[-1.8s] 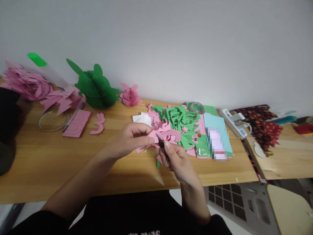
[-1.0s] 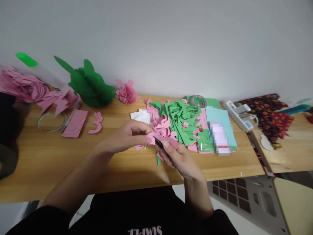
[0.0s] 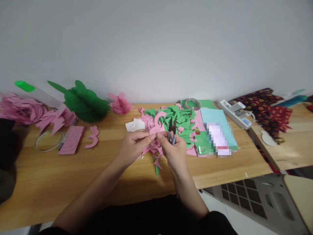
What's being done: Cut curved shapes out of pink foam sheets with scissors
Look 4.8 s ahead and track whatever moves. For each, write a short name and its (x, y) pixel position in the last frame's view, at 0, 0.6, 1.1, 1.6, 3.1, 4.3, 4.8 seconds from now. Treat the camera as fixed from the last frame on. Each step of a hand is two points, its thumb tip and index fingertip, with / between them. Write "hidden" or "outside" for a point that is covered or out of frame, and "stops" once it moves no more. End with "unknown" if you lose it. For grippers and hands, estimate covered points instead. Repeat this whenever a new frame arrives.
small black-bladed scissors: (172, 133) (172, 133) (172, 135) (184, 129) hidden (106, 132) (106, 130)
pink wavy foam cutout: (158, 124) (156, 130) (156, 131) (130, 125) (87, 139) (90, 138) (90, 138)
left hand: (156, 136)/(153, 147) (155, 137)/(154, 142) (153, 138)/(153, 142) (134, 129)/(133, 128) (82, 137)/(88, 136) (91, 146)/(94, 144) (88, 138)/(93, 136)
right hand: (157, 133)/(157, 137) (155, 136)/(158, 141) (155, 137)/(157, 143) (169, 128)/(171, 132) unknown

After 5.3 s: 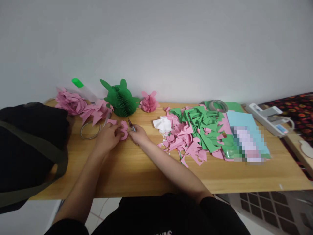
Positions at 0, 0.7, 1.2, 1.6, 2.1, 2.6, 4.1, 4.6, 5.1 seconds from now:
small black-bladed scissors: (134, 125) (135, 125) (136, 125) (139, 126) (172, 129) (211, 137) (203, 142) (202, 142) (204, 140)
pink foam sheet with drawn curves: (112, 124) (112, 124) (111, 128) (108, 129) (161, 138) (184, 128) (182, 127) (182, 128) (184, 127)
left hand: (122, 131)/(123, 128) (110, 129)/(105, 128) (116, 129)/(105, 124) (111, 132)/(105, 129) (158, 141)/(154, 132) (189, 139)/(183, 137) (196, 131)/(193, 135) (197, 132)/(193, 133) (198, 134)/(196, 142)

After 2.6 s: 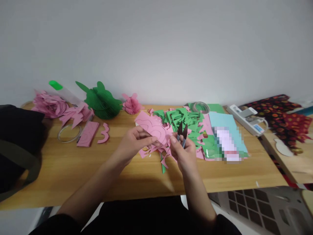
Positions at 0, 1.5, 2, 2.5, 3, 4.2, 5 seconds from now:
small black-bladed scissors: (181, 136) (168, 140) (167, 141) (168, 138) (169, 138) (169, 140) (167, 140)
pink foam sheet with drawn curves: (153, 128) (143, 126) (141, 127) (141, 126) (141, 125) (139, 129) (136, 126)
left hand: (160, 138)/(155, 137) (163, 131)/(160, 134) (162, 131)/(160, 132) (162, 133)/(160, 140) (162, 133)/(162, 135) (160, 134)/(156, 143) (159, 133)/(156, 139)
right hand: (171, 134)/(169, 137) (173, 132)/(163, 150) (172, 133)/(162, 151) (173, 136)/(165, 154) (172, 136)/(168, 155) (172, 137)/(167, 157) (170, 138)/(169, 159)

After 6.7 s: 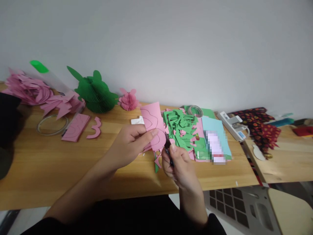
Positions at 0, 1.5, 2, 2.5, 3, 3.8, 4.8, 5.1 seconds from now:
pink foam sheet with drawn curves: (154, 125) hidden (164, 126) (164, 128) (164, 129) (163, 130) (165, 133) (165, 133)
right hand: (172, 143)/(168, 163) (177, 140)/(172, 158) (177, 142)/(172, 161) (175, 144)/(173, 163) (174, 145)/(173, 164) (171, 145)/(172, 164) (170, 147)/(173, 167) (170, 147)/(173, 167)

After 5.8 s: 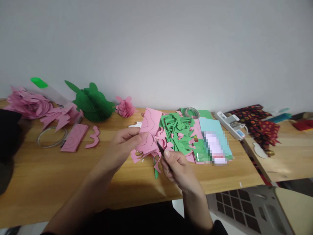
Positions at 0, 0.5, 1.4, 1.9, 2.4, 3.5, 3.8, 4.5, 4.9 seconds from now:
small black-bladed scissors: (162, 151) (172, 136) (173, 145) (162, 156) (159, 153) (158, 152) (157, 151) (157, 150) (159, 156)
pink foam sheet with drawn curves: (150, 131) (149, 134) (145, 129) (152, 136) stops
left hand: (149, 135)/(148, 142) (153, 140)/(151, 140) (149, 133)/(141, 137) (154, 139)/(154, 153) (153, 138)/(148, 159) stops
right hand: (166, 149)/(168, 170) (157, 138)/(157, 143) (180, 138)/(165, 158) (159, 141)/(160, 162) (156, 141)/(153, 160) (153, 141)/(154, 159) (151, 142)/(154, 159) (151, 141)/(155, 158) (154, 144)/(154, 160)

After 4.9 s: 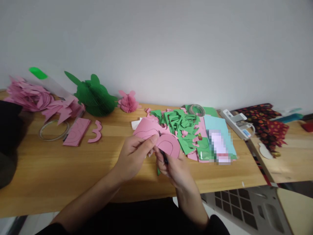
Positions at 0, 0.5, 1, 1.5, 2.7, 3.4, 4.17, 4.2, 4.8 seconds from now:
small black-bladed scissors: (164, 155) (166, 158) (164, 149) (162, 141) (164, 150) (162, 149) (162, 149) (162, 149) (162, 152)
pink foam sheet with drawn curves: (156, 136) (157, 138) (158, 140) (159, 142) (158, 155) (151, 152) (151, 152) (151, 152) (150, 156)
left hand: (158, 136)/(151, 158) (157, 138)/(154, 158) (158, 139)/(152, 157) (158, 141)/(151, 158) (157, 144)/(148, 158) (154, 140)/(147, 152) (154, 141)/(150, 152) (154, 141)/(149, 152) (154, 145)/(144, 157)
right hand: (159, 142)/(158, 159) (160, 145)/(162, 162) (159, 147)/(163, 163) (160, 149)/(164, 163) (167, 148)/(171, 170) (165, 146)/(168, 170) (164, 146)/(169, 169) (165, 146)/(169, 169) (164, 148)/(169, 173)

